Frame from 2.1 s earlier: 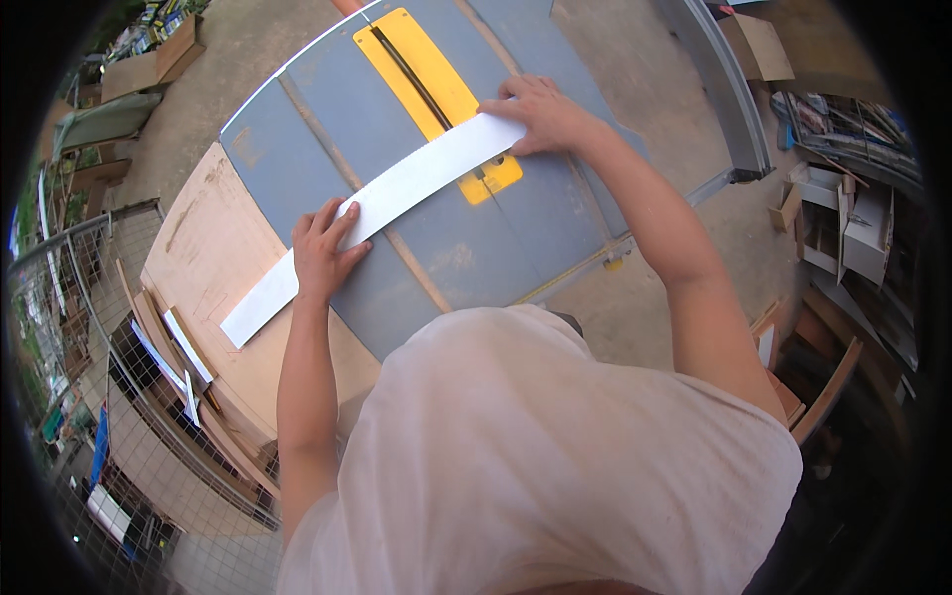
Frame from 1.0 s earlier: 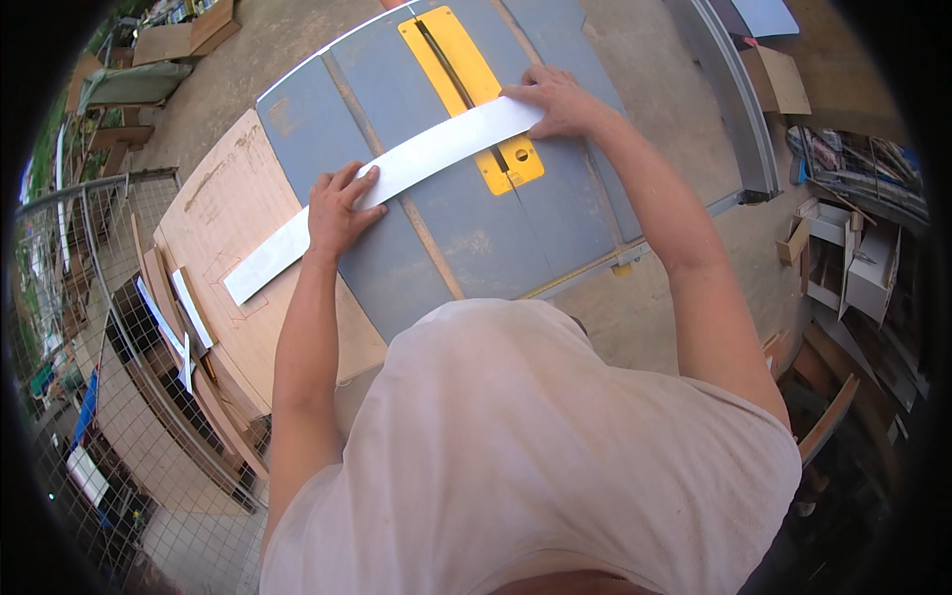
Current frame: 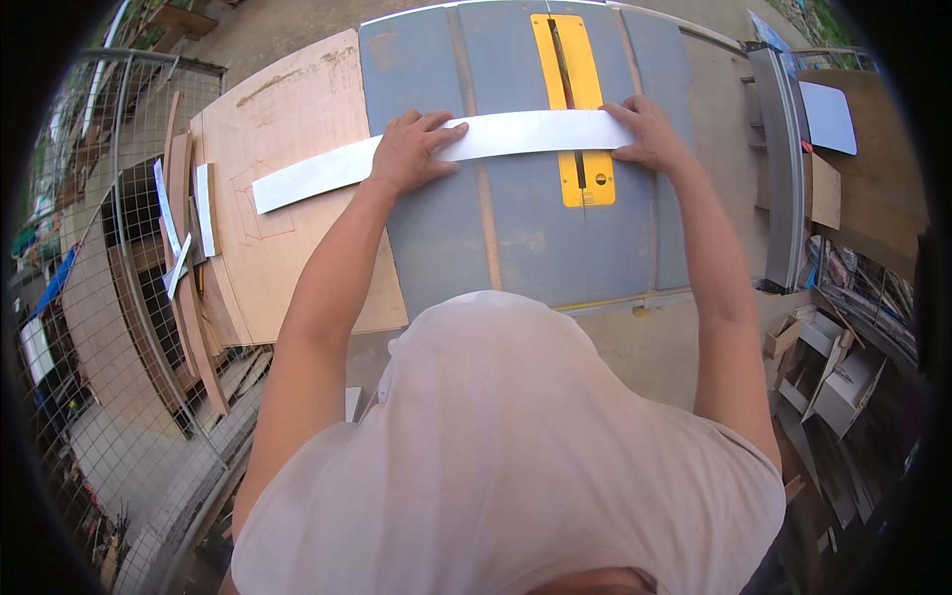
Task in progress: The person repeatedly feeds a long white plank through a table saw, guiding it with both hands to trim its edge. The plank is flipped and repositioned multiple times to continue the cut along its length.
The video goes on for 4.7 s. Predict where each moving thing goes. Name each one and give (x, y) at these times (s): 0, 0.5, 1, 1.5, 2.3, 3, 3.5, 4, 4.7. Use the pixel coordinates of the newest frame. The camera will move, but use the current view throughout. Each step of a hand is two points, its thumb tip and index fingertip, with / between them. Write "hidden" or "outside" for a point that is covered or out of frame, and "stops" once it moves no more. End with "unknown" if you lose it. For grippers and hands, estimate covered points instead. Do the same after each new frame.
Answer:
long white plank: (458, 138) (473, 130) (470, 119) (469, 111) (462, 83) (452, 58) (464, 72) (495, 168) (485, 184)
left hand: (449, 166)/(463, 130) (441, 159)/(456, 122) (439, 150)/(452, 112) (437, 142)/(449, 101) (432, 112)/(444, 74) (426, 85)/(437, 48) (433, 93)/(441, 68) (455, 200)/(469, 157) (447, 216)/(464, 176)
right hand: (617, 152)/(605, 108) (613, 143)/(601, 101) (609, 132)/(595, 89) (606, 124)/(594, 82) (603, 93)/(586, 52) (594, 66)/(578, 27) (624, 77)/(598, 50) (641, 182)/(625, 136) (618, 191)/(609, 148)

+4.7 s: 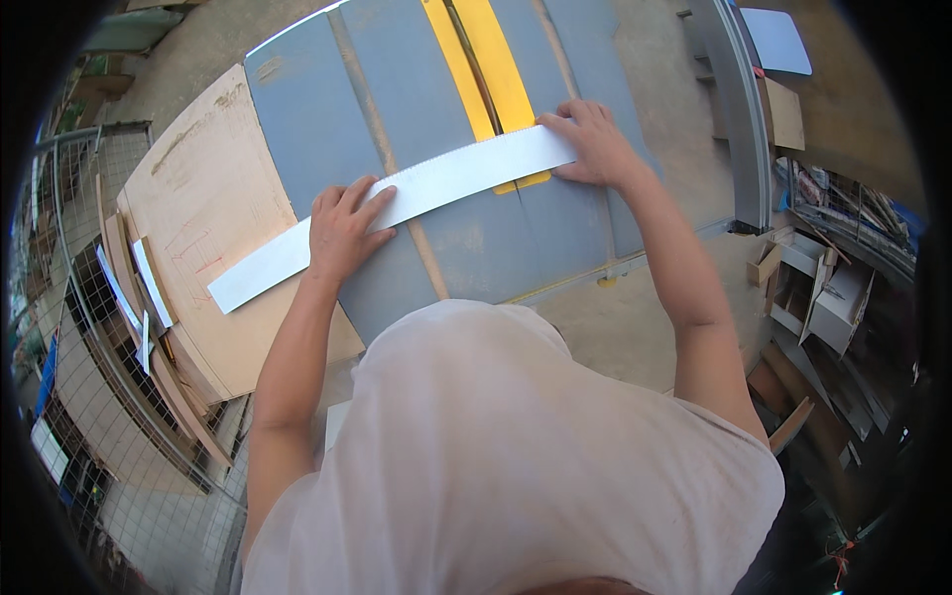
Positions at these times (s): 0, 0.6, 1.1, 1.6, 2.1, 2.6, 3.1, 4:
long white plank: (414, 190) (427, 206) (423, 197) (424, 195) (420, 191) (410, 181) (401, 167) (398, 156)
left hand: (383, 232)/(389, 188) (381, 253)/(386, 200) (377, 248)/(379, 194) (372, 250)/(380, 197) (369, 244)/(376, 193) (369, 227)/(375, 183) (366, 212)/(371, 169) (360, 201)/(364, 158)
right hand: (561, 163)/(542, 119) (569, 178)/(542, 135) (558, 174)/(534, 132) (554, 175)/(532, 131) (553, 170)/(530, 126) (550, 154)/(529, 111) (543, 143)/(522, 101) (537, 138)/(516, 95)

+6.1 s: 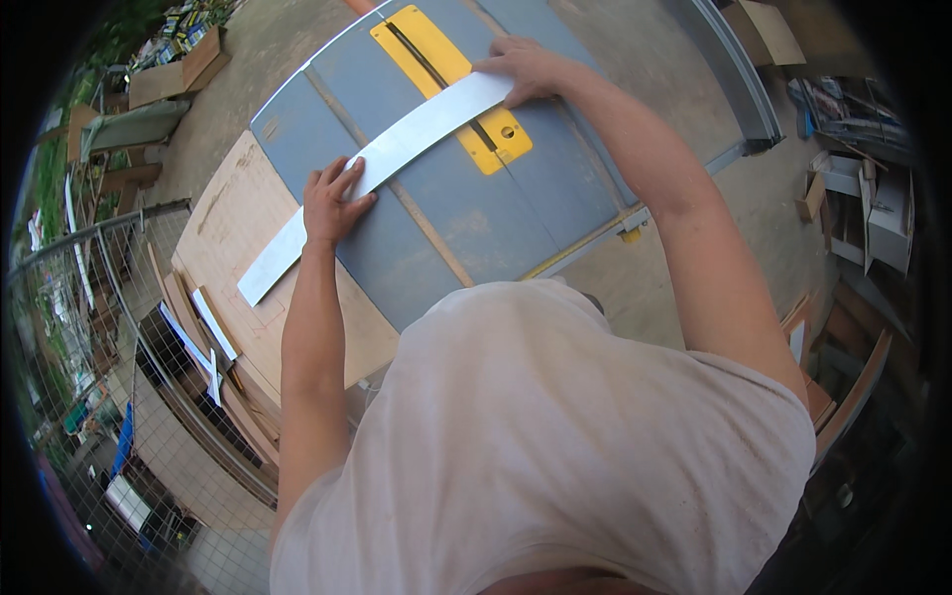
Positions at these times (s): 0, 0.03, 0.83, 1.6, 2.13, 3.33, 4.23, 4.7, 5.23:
long white plank: (387, 152) (386, 152) (382, 149) (372, 138) (364, 125) (377, 136) (421, 199) stops
left hand: (368, 197)/(361, 160) (368, 197)/(361, 160) (365, 191)/(358, 154) (354, 181)/(347, 142) (345, 168)/(340, 129) (355, 174)/(360, 144) (403, 242)/(393, 195) (407, 260)/(396, 213) (388, 265)/(380, 216)
right hand: (510, 103)/(474, 69) (510, 103)/(474, 69) (505, 101)/(471, 64) (495, 86)/(461, 52) (485, 71)/(451, 40) (519, 68)/(503, 54) (549, 142)/(515, 106) (560, 148)/(523, 112) (557, 146)/(517, 109)

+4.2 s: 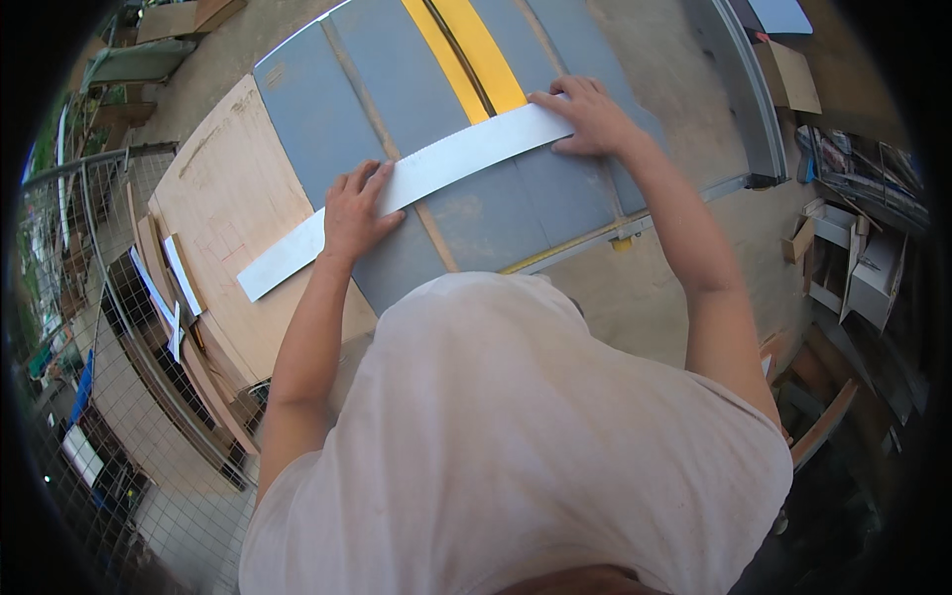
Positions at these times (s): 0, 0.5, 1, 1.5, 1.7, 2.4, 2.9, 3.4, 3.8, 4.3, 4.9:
long white plank: (419, 174) (429, 186) (426, 179) (423, 171) (423, 170) (420, 166) (410, 160) (406, 146) (404, 140) (399, 133) (395, 125)
left hand: (393, 216)/(391, 165) (394, 234)/(391, 185) (374, 237)/(375, 184) (371, 231)/(372, 180) (370, 230)/(371, 178) (368, 224)/(368, 176) (366, 214)/(363, 169) (361, 200)/(362, 156) (358, 194)/(359, 150) (354, 186)/(354, 143) (350, 178)/(351, 135)
right hand: (561, 139)/(535, 97) (571, 148)/(542, 105) (569, 146)/(537, 101) (563, 138)/(532, 98) (562, 138)/(532, 98) (558, 131)/(528, 93) (551, 123)/(524, 86) (545, 117)/(518, 77) (540, 114)/(512, 72) (529, 104)/(507, 64) (526, 98)/(503, 56)

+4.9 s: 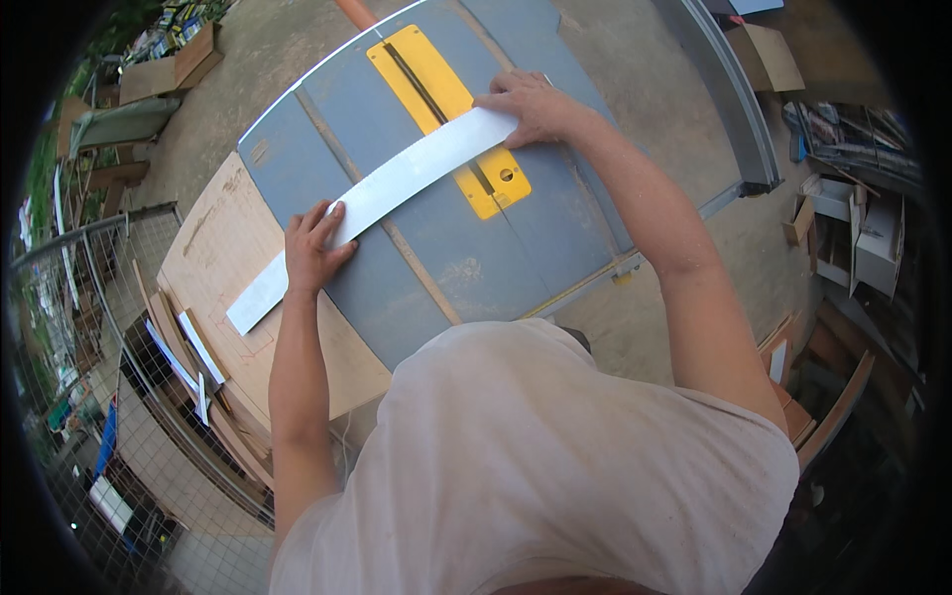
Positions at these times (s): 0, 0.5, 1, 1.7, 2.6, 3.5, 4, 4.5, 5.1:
long white plank: (382, 190) (374, 182) (369, 175) (348, 149) (355, 175) (405, 235) (414, 236) stops
left hand: (348, 245)/(342, 204) (344, 239)/(337, 195) (343, 232)/(335, 188) (323, 202)/(316, 160) (327, 226)/(329, 185) (381, 283)/(371, 239) (381, 293)/(370, 250) stops
right hand: (507, 144)/(478, 104) (503, 134)/(474, 94) (500, 126)/(469, 87) (480, 94)/(447, 58) (519, 98)/(484, 79) (542, 171)/(514, 135) (549, 179)/(518, 142) stops

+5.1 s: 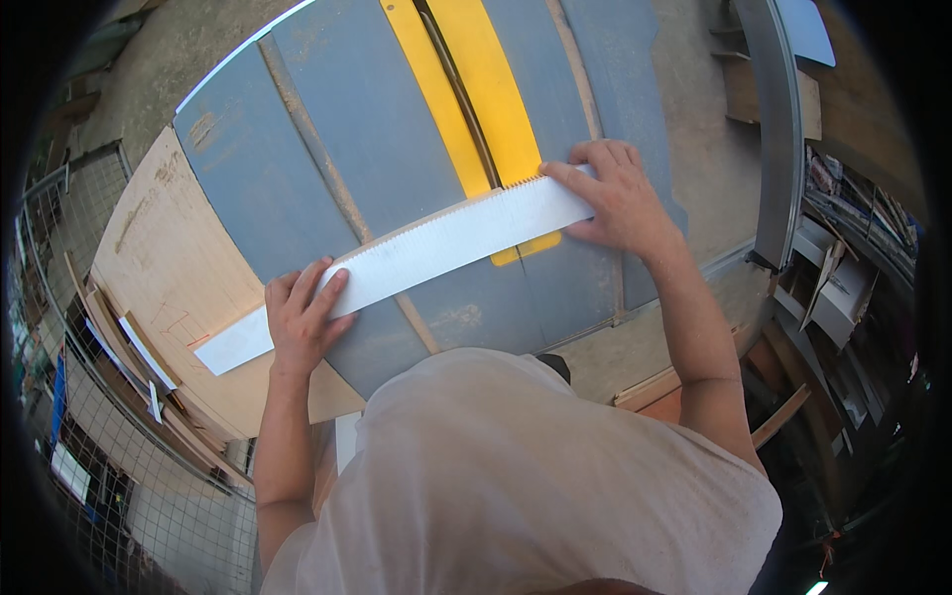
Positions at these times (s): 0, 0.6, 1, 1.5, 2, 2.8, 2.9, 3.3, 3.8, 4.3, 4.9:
long white plank: (403, 260) (398, 255) (388, 242) (378, 226) (375, 218) (368, 202) (365, 199) (362, 190) (355, 174) (340, 148) (329, 129)
left hand: (350, 315)/(340, 272) (346, 309)/(339, 266) (342, 295)/(337, 253) (334, 280)/(328, 234) (330, 271)/(323, 224) (324, 257)/(317, 210) (323, 254)/(316, 207) (318, 248)/(311, 199) (312, 234)/(305, 185) (300, 209)/(294, 157) (288, 190)/(282, 137)
right hand: (571, 218)/(548, 168) (570, 211)/(546, 161) (564, 194)/(540, 146) (559, 185)/(534, 128) (558, 179)/(531, 121) (551, 165)/(524, 103) (550, 160)/(522, 100) (546, 152)/(520, 91) (543, 138)/(515, 76) (532, 111)/(506, 47) (528, 86)/(497, 24)

